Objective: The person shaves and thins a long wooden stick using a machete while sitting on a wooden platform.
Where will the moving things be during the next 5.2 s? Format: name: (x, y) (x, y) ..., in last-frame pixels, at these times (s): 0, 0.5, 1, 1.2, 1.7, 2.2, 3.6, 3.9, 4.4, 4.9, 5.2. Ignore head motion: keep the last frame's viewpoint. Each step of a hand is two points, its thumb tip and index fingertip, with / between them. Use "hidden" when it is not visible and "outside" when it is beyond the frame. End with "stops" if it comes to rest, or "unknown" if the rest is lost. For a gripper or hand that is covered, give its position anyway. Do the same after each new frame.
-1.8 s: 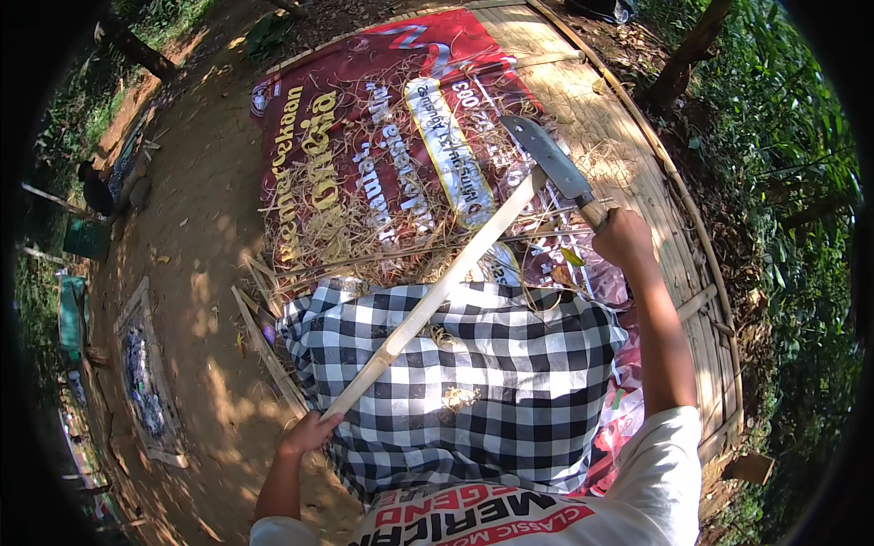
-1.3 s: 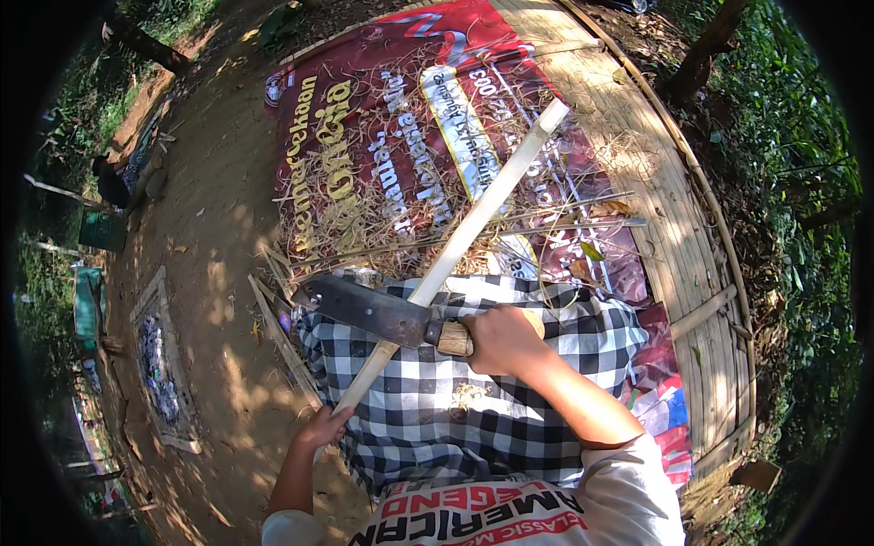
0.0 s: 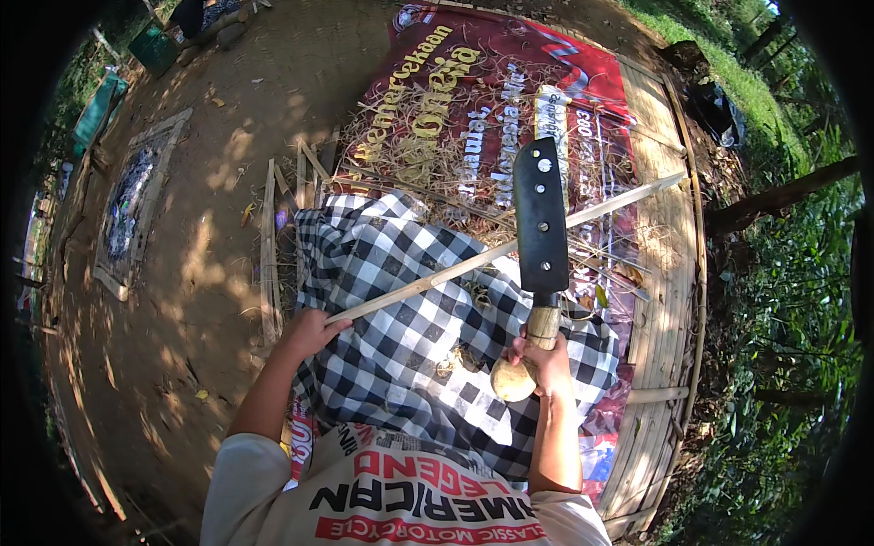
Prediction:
long flat bamboo stick: (481, 259) (486, 273) (483, 276) (471, 289) (461, 274) (489, 257) (468, 267) (472, 267) (452, 269) (468, 250) (453, 237)
machete with wooden handle: (544, 266) (553, 281) (524, 297) (513, 307) (510, 304) (479, 317) (517, 302) (427, 332) (489, 313) (457, 326) (449, 334)
right hand: (515, 340)/(522, 335) (519, 371)/(524, 361) (504, 388)/(506, 377) (506, 400)/(506, 390) (501, 401)/(500, 389) (480, 411)/(479, 397) (484, 396)/(487, 382) (440, 422)/(438, 406) (472, 397)/(472, 382) (455, 411)/(452, 398) (449, 417)/(447, 409)

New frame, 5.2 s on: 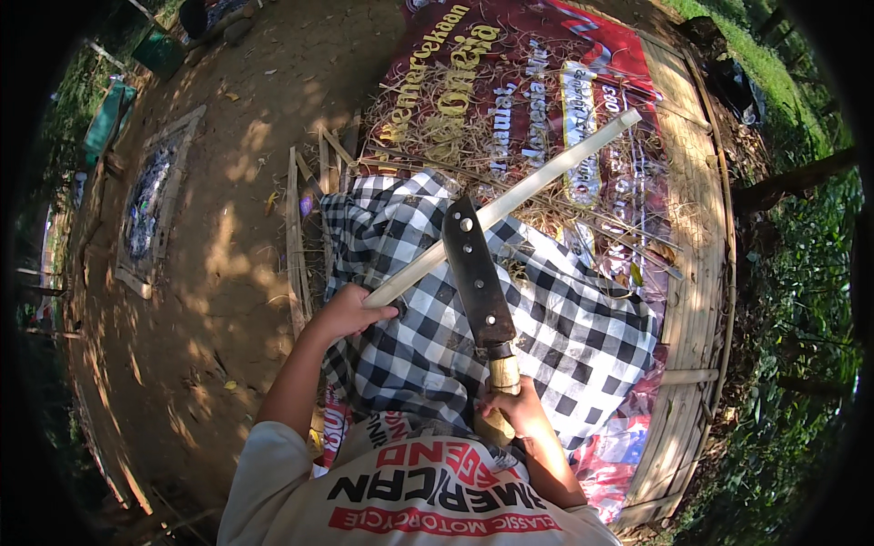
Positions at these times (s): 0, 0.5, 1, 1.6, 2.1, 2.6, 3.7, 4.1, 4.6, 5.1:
long flat bamboo stick: (489, 214) (530, 217) (524, 128) (503, 225) (483, 265) (483, 278) (493, 289) (493, 292) (485, 295) (486, 294)
machete with wooden handle: (488, 314) (570, 312) (573, 321) (623, 313) (620, 308) (626, 280) (597, 296) (609, 286) (585, 299) (595, 293)
left hand: (395, 311)/(371, 322) (424, 299)/(414, 312) (455, 251)/(435, 242) (372, 325)/(352, 319) (343, 362)/(324, 355) (343, 359)/(330, 359) (345, 356)/(334, 355) (345, 356)/(332, 355) (335, 358)/(323, 358) (335, 360)/(323, 363)
right hand: (488, 400)/(487, 392) (534, 393)/(536, 382) (538, 396)/(541, 383) (565, 380)/(573, 368) (563, 371)/(571, 359) (579, 350)/(583, 350) (573, 384)/(577, 371) (579, 379)/(585, 366) (568, 389)/(569, 377) (585, 387)/(585, 373)

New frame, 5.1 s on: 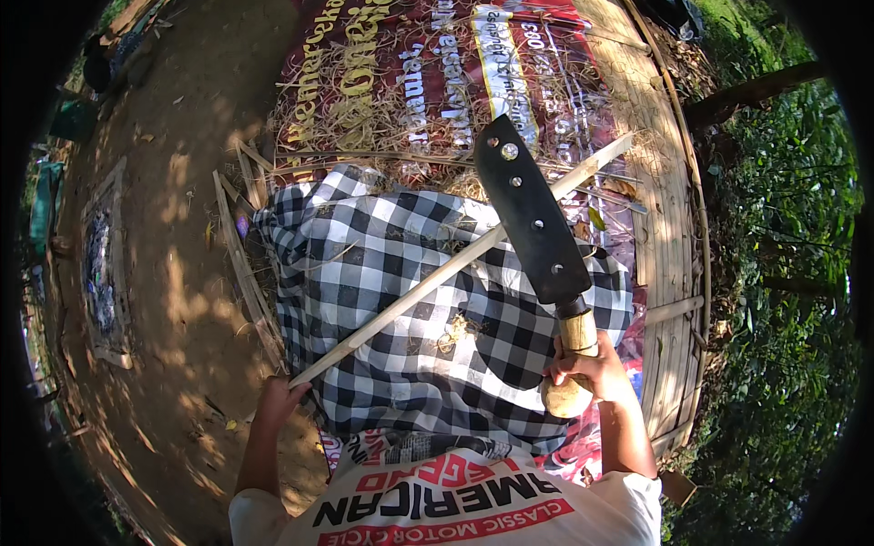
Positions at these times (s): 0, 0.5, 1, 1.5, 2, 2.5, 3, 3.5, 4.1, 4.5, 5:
long flat bamboo stick: (440, 276) (439, 276) (442, 273) (452, 263) (444, 275) (442, 247) (438, 249) (446, 246) (436, 244) stops
machete with wooden handle: (553, 262) (573, 249) (519, 275) (457, 309) (562, 254) (484, 277) (425, 299) (474, 288) (454, 284) (458, 280) (480, 259)
left hand: (309, 387)/(298, 392) (310, 387)/(298, 392) (312, 385)/(303, 385) (312, 383)/(304, 387) (314, 381)/(299, 373) (310, 386)/(306, 385) (316, 386)/(314, 385) (322, 386)/(320, 382) (317, 382)/(317, 376) stops
right hand: (563, 368)/(560, 352) (573, 360)/(569, 342) (542, 380)/(542, 372) (498, 402)/(500, 396) (543, 352)/(546, 345) (517, 366)/(523, 348) (506, 304)/(507, 299) (557, 301)/(559, 289) (531, 310)/(532, 299) (535, 300)/(536, 277) (553, 298)/(555, 283)

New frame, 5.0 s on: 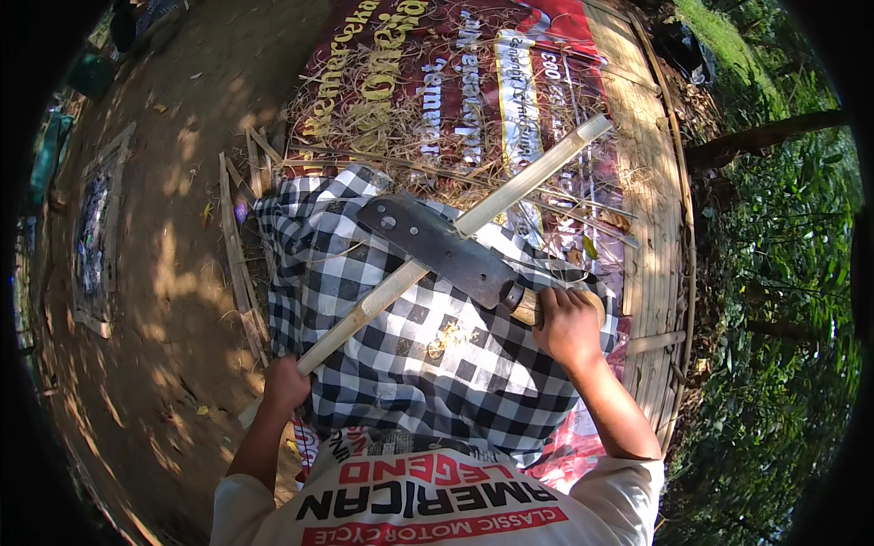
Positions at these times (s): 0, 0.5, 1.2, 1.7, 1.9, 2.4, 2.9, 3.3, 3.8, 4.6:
long flat bamboo stick: (437, 251) (437, 262) (439, 265) (438, 248) (437, 248) (436, 248) (438, 244) (437, 226) (433, 236) (435, 217)
machete with wooden handle: (477, 270) (497, 253) (516, 242) (520, 252) (519, 252) (525, 239) (533, 223) (457, 270) (495, 233) (481, 258)
right hand: (543, 314)/(546, 300) (558, 293)/(564, 277) (574, 281)/(578, 271) (586, 296)/(589, 280) (582, 297)/(588, 286) (587, 275)/(592, 265) (593, 260)/(597, 261) (533, 304)/(534, 287) (559, 287)/(563, 275) (563, 272)/(565, 261)

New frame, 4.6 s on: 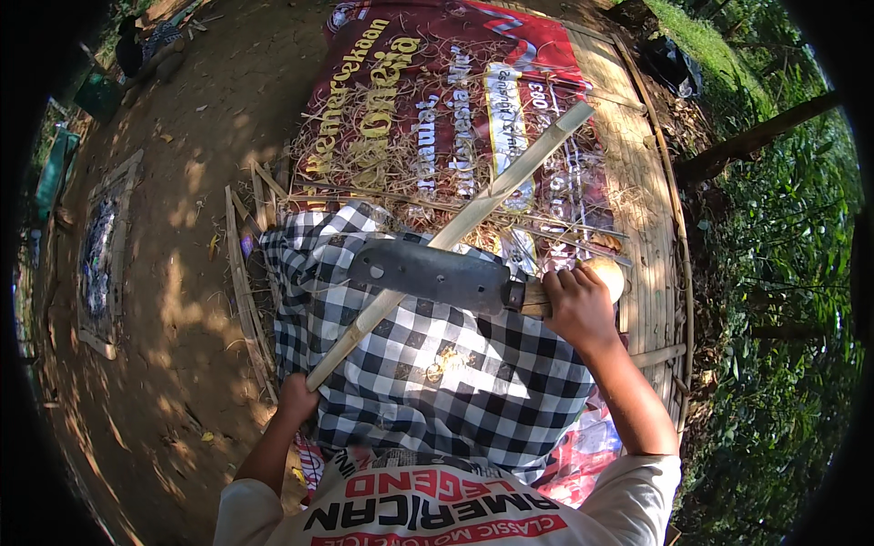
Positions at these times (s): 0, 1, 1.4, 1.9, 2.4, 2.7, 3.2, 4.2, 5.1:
long flat bamboo stick: (434, 248) (440, 252) (446, 253) (446, 250) (454, 245) (456, 270) (444, 252) (427, 264) (422, 267)
machete with wooden handle: (477, 284) (516, 233) (576, 200) (545, 230) (503, 280) (638, 214) (460, 298) (383, 305) (434, 263)
right hand: (555, 294)/(556, 283) (573, 287)/(579, 277) (635, 241)/(640, 244) (612, 255)/(618, 252) (579, 280)/(581, 270) (669, 273)/(673, 279) (526, 336)/(530, 320) (449, 347)/(453, 317) (488, 312)/(496, 293)

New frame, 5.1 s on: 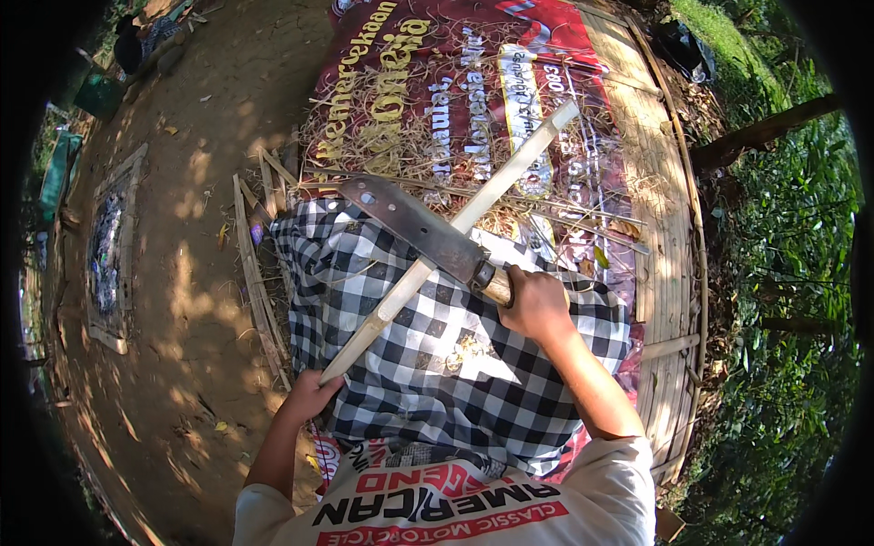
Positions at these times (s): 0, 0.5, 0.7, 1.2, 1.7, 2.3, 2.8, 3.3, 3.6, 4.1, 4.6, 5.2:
long flat bamboo stick: (437, 254) (447, 259) (443, 252) (449, 251) (439, 242) (433, 253) (438, 248) (457, 235) (445, 238) (457, 243) (456, 249) (457, 257)
machete with wooden handle: (451, 251) (582, 167) (508, 213) (628, 174) (484, 242) (459, 267) (466, 239) (646, 161) (684, 220) (451, 255) (447, 284) (602, 179)
left hand: (342, 380)/(339, 383) (339, 378)/(332, 383) (341, 379)/(334, 384) (338, 378)/(332, 381) (334, 377)/(326, 379) (340, 380)/(331, 379) (339, 379)/(331, 372) (345, 378)/(334, 372) (345, 378)/(332, 368) (353, 376)/(328, 363) (349, 370)/(335, 372) (348, 371)/(331, 375)
right hand: (506, 301)/(514, 281) (605, 229)/(612, 220) (549, 269)/(556, 255) (628, 238)/(635, 230) (532, 302)/(542, 286) (526, 289)/(530, 269) (522, 292)/(530, 273) (647, 227)/(657, 225) (657, 269)/(657, 272) (507, 306)/(517, 288) (506, 316)/(510, 296) (625, 240)/(632, 233)

